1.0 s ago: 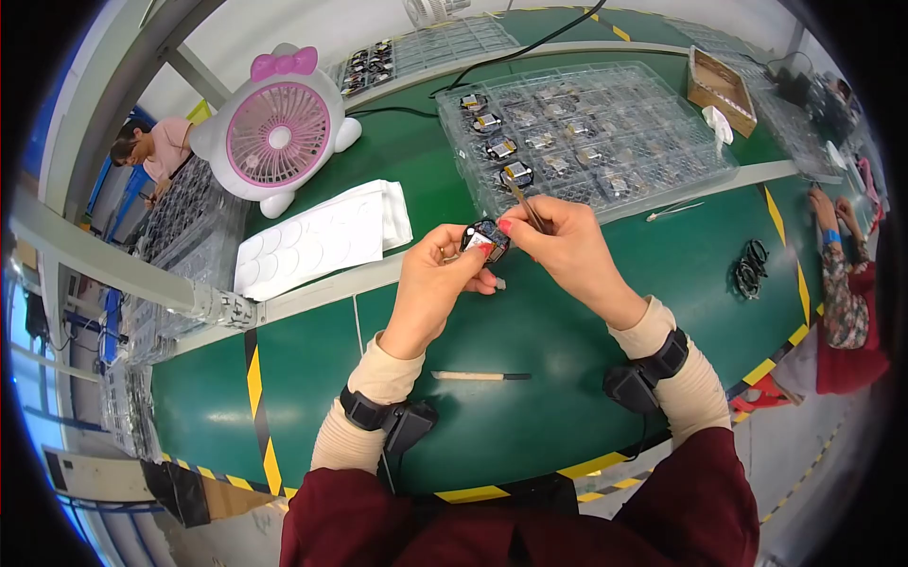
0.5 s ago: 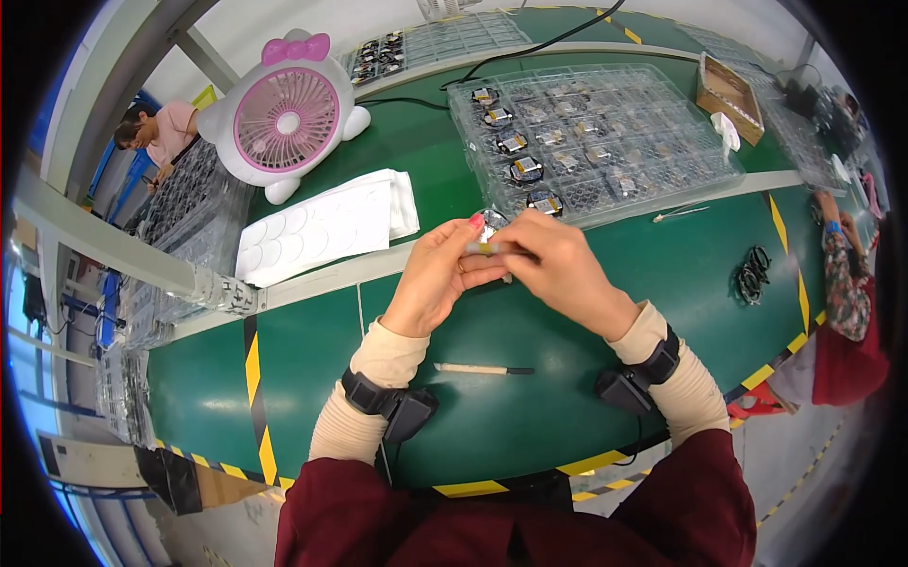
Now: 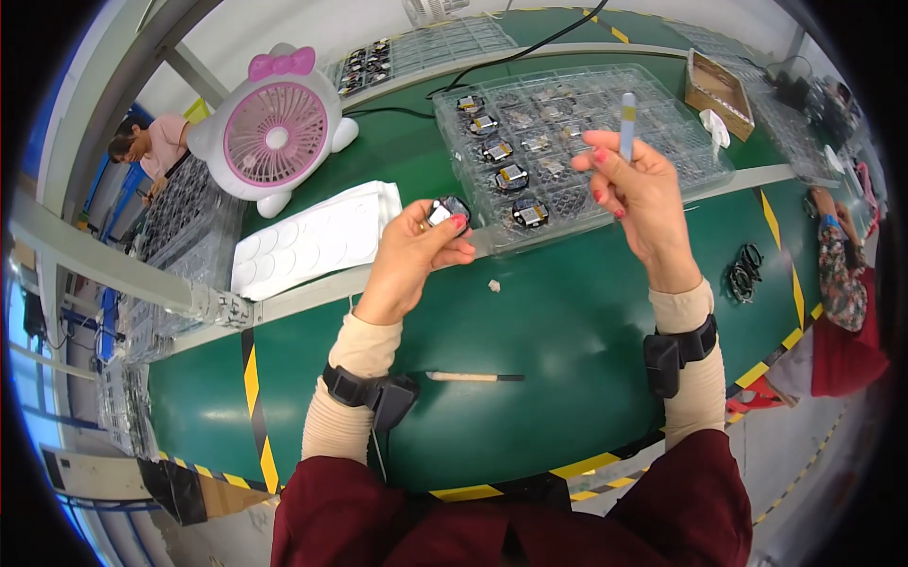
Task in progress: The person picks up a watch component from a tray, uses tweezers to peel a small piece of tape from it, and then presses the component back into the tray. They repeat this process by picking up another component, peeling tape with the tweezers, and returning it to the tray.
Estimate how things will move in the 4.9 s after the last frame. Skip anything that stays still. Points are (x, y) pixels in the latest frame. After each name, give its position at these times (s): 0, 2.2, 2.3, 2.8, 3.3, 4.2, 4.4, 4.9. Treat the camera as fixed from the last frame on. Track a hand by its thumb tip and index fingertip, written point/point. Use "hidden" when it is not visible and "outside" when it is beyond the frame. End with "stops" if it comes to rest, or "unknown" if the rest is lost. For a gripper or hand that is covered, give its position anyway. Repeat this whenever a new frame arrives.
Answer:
metal tweezers: (626, 142) hidden (646, 147) (585, 167) (527, 225) (542, 199) (541, 206) (538, 239)
round black watch component: (448, 217) (581, 192) stops
round black watch component: (482, 126) (485, 120) (482, 120) (489, 207) (467, 248) (469, 256) (477, 259) (487, 269)
left hand: (459, 216)/(461, 212) (476, 131)/(474, 123) (467, 120)/(465, 116) (477, 218)/(485, 188) (469, 251)/(476, 210) (478, 257)/(490, 220) (484, 267)/(491, 233) (490, 279)/(500, 267)

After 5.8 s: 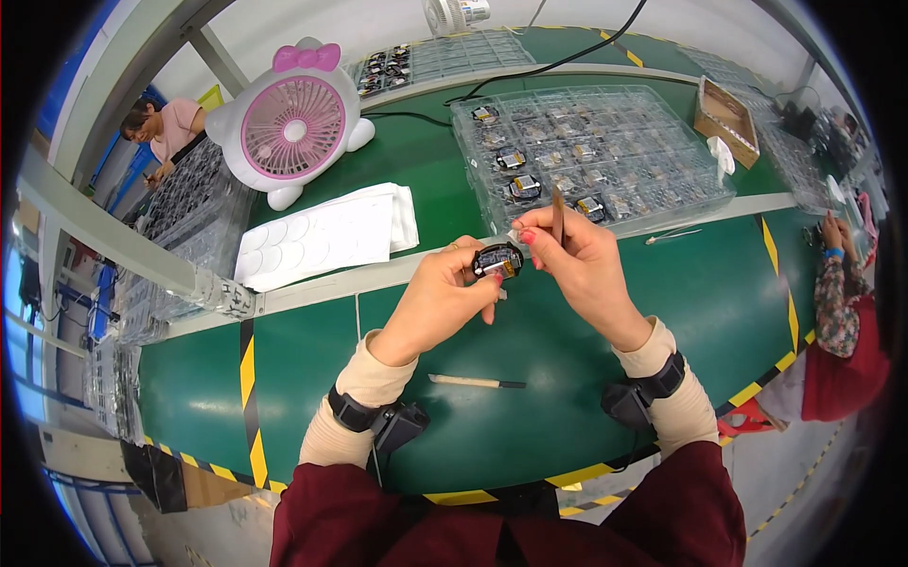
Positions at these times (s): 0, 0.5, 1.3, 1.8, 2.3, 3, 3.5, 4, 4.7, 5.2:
metal tweezers: (559, 224) (539, 252) (569, 215) (587, 208) (566, 214) (557, 213) (566, 218) (552, 223) (569, 209) (626, 183)
round black watch component: (498, 261) (499, 270) (501, 279) (490, 255) (493, 252) (495, 246) (493, 242) (498, 250) (500, 259) (479, 134)
left hand: (496, 280)/(502, 282) (504, 282)/(503, 288) (507, 288)/(507, 291) (493, 260)/(505, 251) (489, 253)/(502, 239) (477, 228)/(501, 235) (468, 222)/(497, 228) (489, 249)/(504, 240) (492, 256)/(506, 247) (475, 132)/(475, 127)
right hand: (531, 232)/(521, 225) (518, 252)/(517, 250) (544, 228)/(534, 238) (567, 195)/(545, 209) (535, 227)/(528, 221) (534, 222)/(526, 225) (539, 215)/(531, 223) (526, 227)/(521, 225) (546, 207)/(538, 212) (608, 170)/(595, 170)

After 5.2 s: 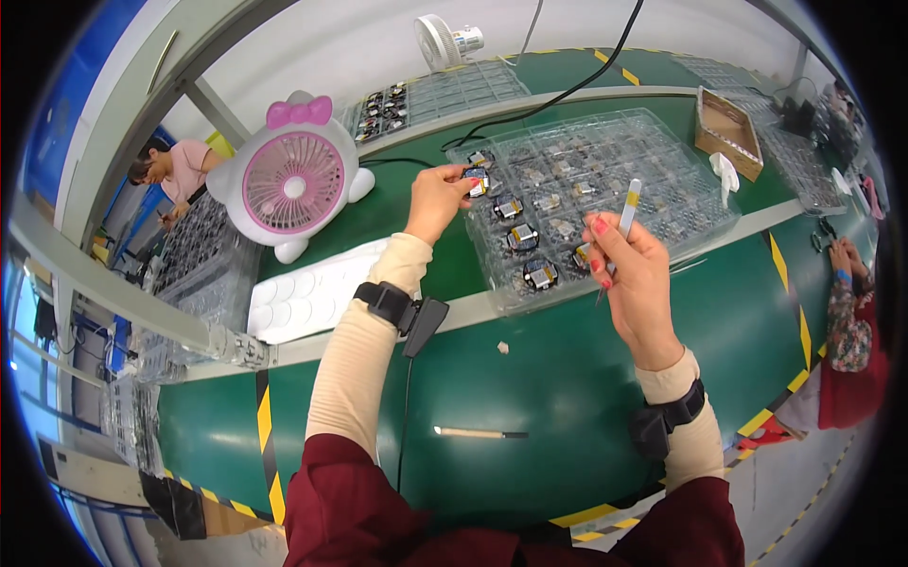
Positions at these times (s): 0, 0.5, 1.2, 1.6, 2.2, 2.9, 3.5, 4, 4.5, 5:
metal tweezers: (621, 232) (611, 234) (537, 289) (502, 337) (475, 369) (566, 279) (543, 290) (524, 299) (461, 393) (507, 314)
round black watch component: (481, 159) (484, 160) (465, 307) (430, 346) (399, 318) (451, 322) (424, 320) (436, 324) (427, 317) (428, 312)
left hand: (473, 180)/(473, 173) (483, 164)/(467, 159) (466, 312)/(470, 300) (443, 347)/(438, 338) (422, 321)/(419, 315) (462, 322)/(449, 315) (438, 319)/(440, 307) (437, 327)/(438, 323) (423, 315)/(432, 312) (420, 311)/(435, 304)
right hand: (602, 221)/(589, 221) (593, 229)/(578, 231) (518, 299)/(510, 286) (467, 336)/(471, 317) (447, 346)/(456, 348) (520, 264)/(519, 270) (514, 273)/(513, 284) (471, 306)/(474, 306) (451, 341)/(446, 338) (463, 311)/(462, 304)

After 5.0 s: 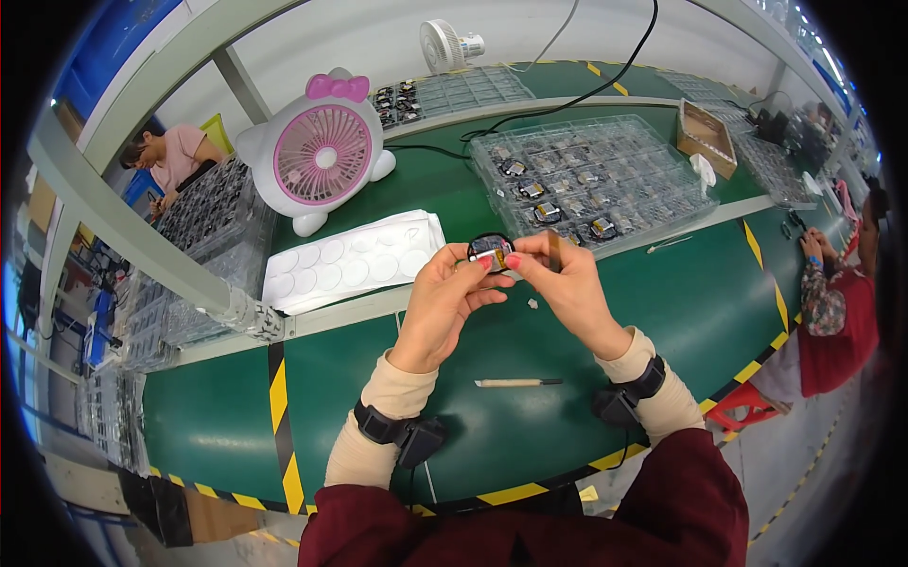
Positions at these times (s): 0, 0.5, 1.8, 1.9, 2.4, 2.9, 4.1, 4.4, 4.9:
metal tweezers: (555, 257) (543, 247) (648, 188) (651, 188) (666, 184) (662, 184) (622, 201) (617, 217) (619, 216)
round black watch component: (491, 254) (487, 262) (483, 150) (489, 151) (503, 149) stops
left hand: (481, 255)/(489, 252) (478, 256)/(488, 248) (483, 146)/(476, 143) (485, 144)/(477, 139) (488, 185)/(487, 185) (510, 182)/(506, 170) (585, 200)/(593, 181) (555, 187)/(563, 177) (574, 210)/(585, 194)
right hand: (518, 255)/(514, 251) (514, 256)/(516, 256) (627, 172)/(619, 172) (631, 176)/(623, 175) (651, 170)/(640, 172) (649, 166)/(637, 170) (602, 192)/(586, 198) (603, 195)/(577, 191) (599, 194)/(590, 211)

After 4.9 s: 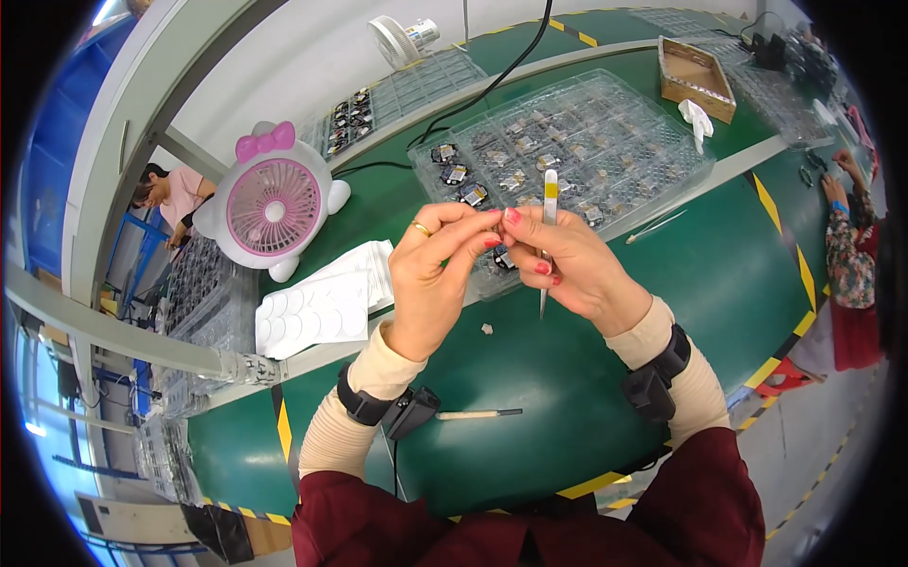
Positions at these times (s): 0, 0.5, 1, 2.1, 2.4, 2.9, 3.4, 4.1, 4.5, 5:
metal tweezers: (548, 234) (537, 245) (525, 249) (492, 318) (483, 351) (488, 324) (477, 340) (467, 367) (496, 306) (474, 326)
left hand: (487, 239)/(493, 218) (444, 238)/(449, 220) (469, 265)/(476, 247) (409, 334)/(426, 323) (409, 337)/(422, 336) (400, 330)/(419, 332) (404, 332)/(426, 334) (412, 330)/(444, 344) (372, 334)/(408, 281) (355, 330)/(385, 312)
right hand: (516, 211)/(507, 236) (500, 239)/(493, 253) (482, 247)/(480, 265) (443, 330)/(431, 322) (432, 344)/(423, 339) (443, 327)/(437, 327) (438, 339)/(437, 334) (452, 332)/(442, 329) (453, 308)/(453, 306) (427, 342)/(423, 345)

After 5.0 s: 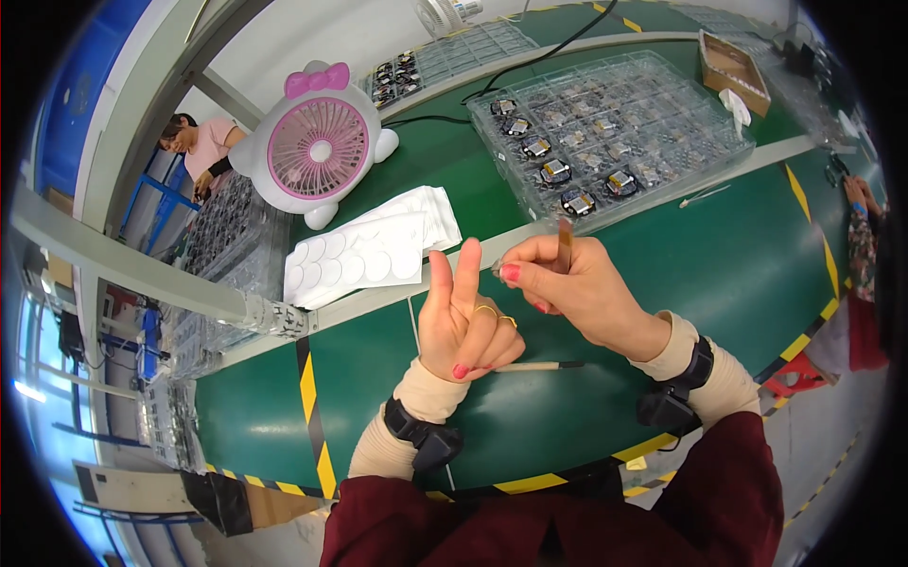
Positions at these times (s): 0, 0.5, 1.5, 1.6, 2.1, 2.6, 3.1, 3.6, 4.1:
metal tweezers: (563, 252) (548, 288) (547, 320) (577, 281) (556, 268) (557, 264) (626, 244) (683, 226) (708, 184)
round black watch component: (621, 183) (621, 183) (621, 183) (621, 183) (621, 183) (621, 183) (621, 183) (621, 183) (628, 157)
clear plastic component tray: (610, 128) (610, 128) (610, 128) (610, 128) (610, 128) (610, 128) (610, 128) (610, 128) (636, 121)
left hand: (424, 259)/(475, 228) (435, 263)/(475, 248) (429, 259)/(468, 299) (404, 251)/(434, 273) (363, 239)/(388, 223) (376, 237)/(417, 211) (414, 228)/(465, 216) (514, 198)/(519, 197) (544, 152)/(545, 158)
right hand: (513, 269)/(506, 273) (505, 291)/(498, 283) (513, 295)/(518, 287) (533, 274)/(535, 267) (561, 277)/(565, 271) (556, 277)/(559, 269) (566, 286)/(568, 279) (664, 192)/(658, 188) (703, 139)/(697, 148)

